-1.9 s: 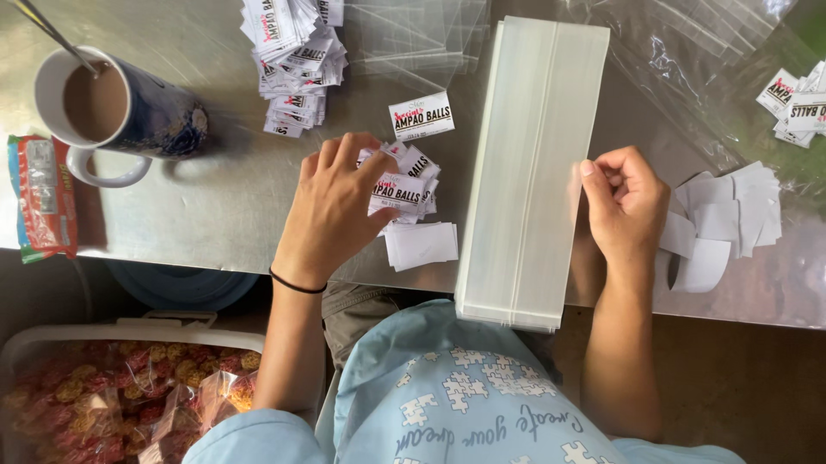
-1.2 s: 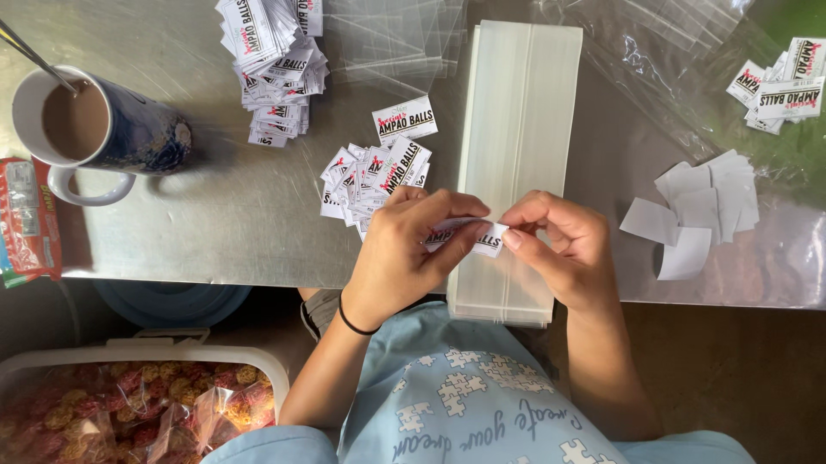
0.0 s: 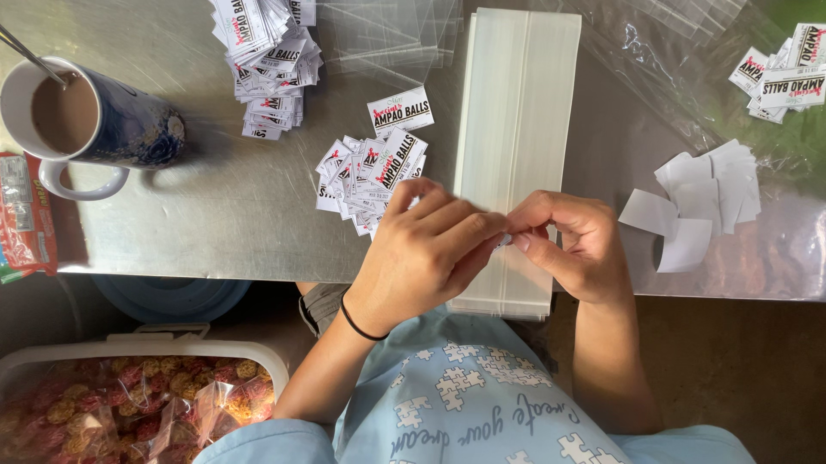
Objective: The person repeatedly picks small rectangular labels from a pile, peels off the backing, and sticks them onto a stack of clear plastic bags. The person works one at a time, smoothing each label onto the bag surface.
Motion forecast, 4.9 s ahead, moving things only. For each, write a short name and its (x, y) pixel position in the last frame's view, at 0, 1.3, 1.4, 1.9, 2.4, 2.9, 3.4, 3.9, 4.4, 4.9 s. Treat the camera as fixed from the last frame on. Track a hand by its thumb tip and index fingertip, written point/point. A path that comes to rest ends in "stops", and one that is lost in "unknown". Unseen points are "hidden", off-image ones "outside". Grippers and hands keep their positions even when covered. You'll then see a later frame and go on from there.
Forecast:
white Ampao Balls label: (498, 241) (546, 290) (564, 279) (538, 217) (518, 170) (514, 173) (517, 178) hidden hidden hidden
white Ampao Balls label: hidden hidden hidden hidden hidden hidden hidden hidden (403, 161) (463, 212)
left hand: (492, 239)/(500, 229) (552, 286)/(567, 281) (545, 281)/(564, 279) (545, 219)/(552, 200) (495, 167)/(481, 174) (499, 173)/(484, 156) (518, 315)/(505, 260) (331, 21)/outside (413, 156)/(409, 144) (482, 203)/(479, 193)
right hand: (523, 238)/(515, 236) (597, 278)/(575, 264) (617, 263)/(599, 261) (559, 221)/(575, 204) (545, 153)/(559, 157) (547, 149)/(569, 153) (571, 150)/(580, 151) (569, 148)/(579, 149) (558, 154)/(568, 157) (505, 207)/(500, 205)

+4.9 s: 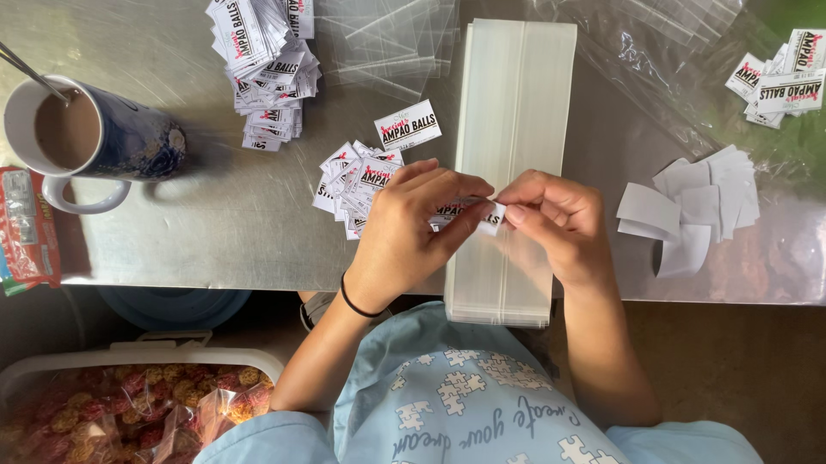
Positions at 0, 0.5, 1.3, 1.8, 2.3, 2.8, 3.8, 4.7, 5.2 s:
white Ampao Balls label: (467, 215) (486, 238) (560, 240) (495, 194) (494, 185) (477, 188) (673, 98) (649, 63) (636, 201)
white label backing paper: hidden hidden (624, 211) (611, 269) stops
left hand: (486, 206)/(483, 196) (493, 231)/(496, 225) (526, 249)/(525, 245) (524, 186)/(534, 173) (488, 221)/(490, 141) (493, 247)/(492, 134) (481, 177)/(446, 110) (464, 149)/(453, 99) (544, 6)/(535, 9)
right hand: (508, 211)/(503, 208) (509, 223)/(513, 220) (654, 213)/(647, 208) (551, 210)/(553, 198) (518, 207)/(535, 184) (505, 207)/(511, 206) (645, 176)/(658, 129) (582, 165)/(624, 109) (501, 332)/(607, 223)

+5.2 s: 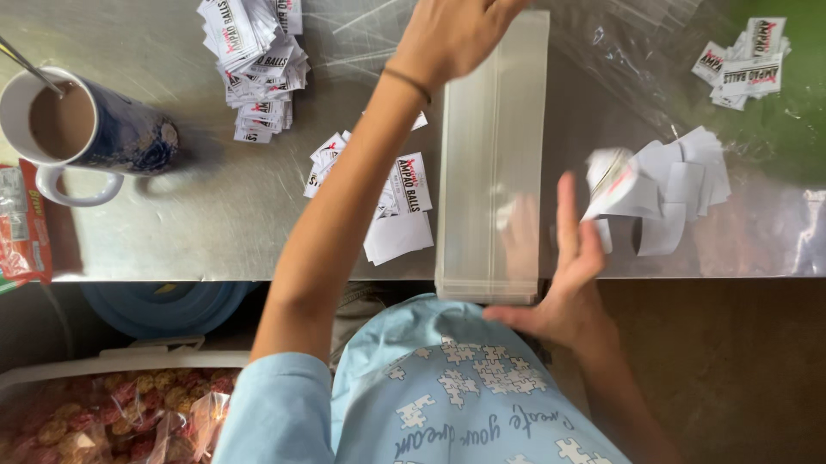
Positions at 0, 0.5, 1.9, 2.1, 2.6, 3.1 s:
white Ampao Balls label: (610, 178) (554, 184) (521, 127) (514, 148) (506, 159) (499, 166)
left hand: outside/(508, 1) (489, 14)/outside (487, 128)/(472, 114) (481, 142)/(464, 144) (477, 166)/(465, 166) (468, 169)/(456, 172)
right hand: (488, 313)/(585, 201) (481, 317)/(575, 213) (561, 123)/(582, 119) (551, 129)/(595, 102) (534, 142)/(584, 108) (522, 150)/(553, 104)

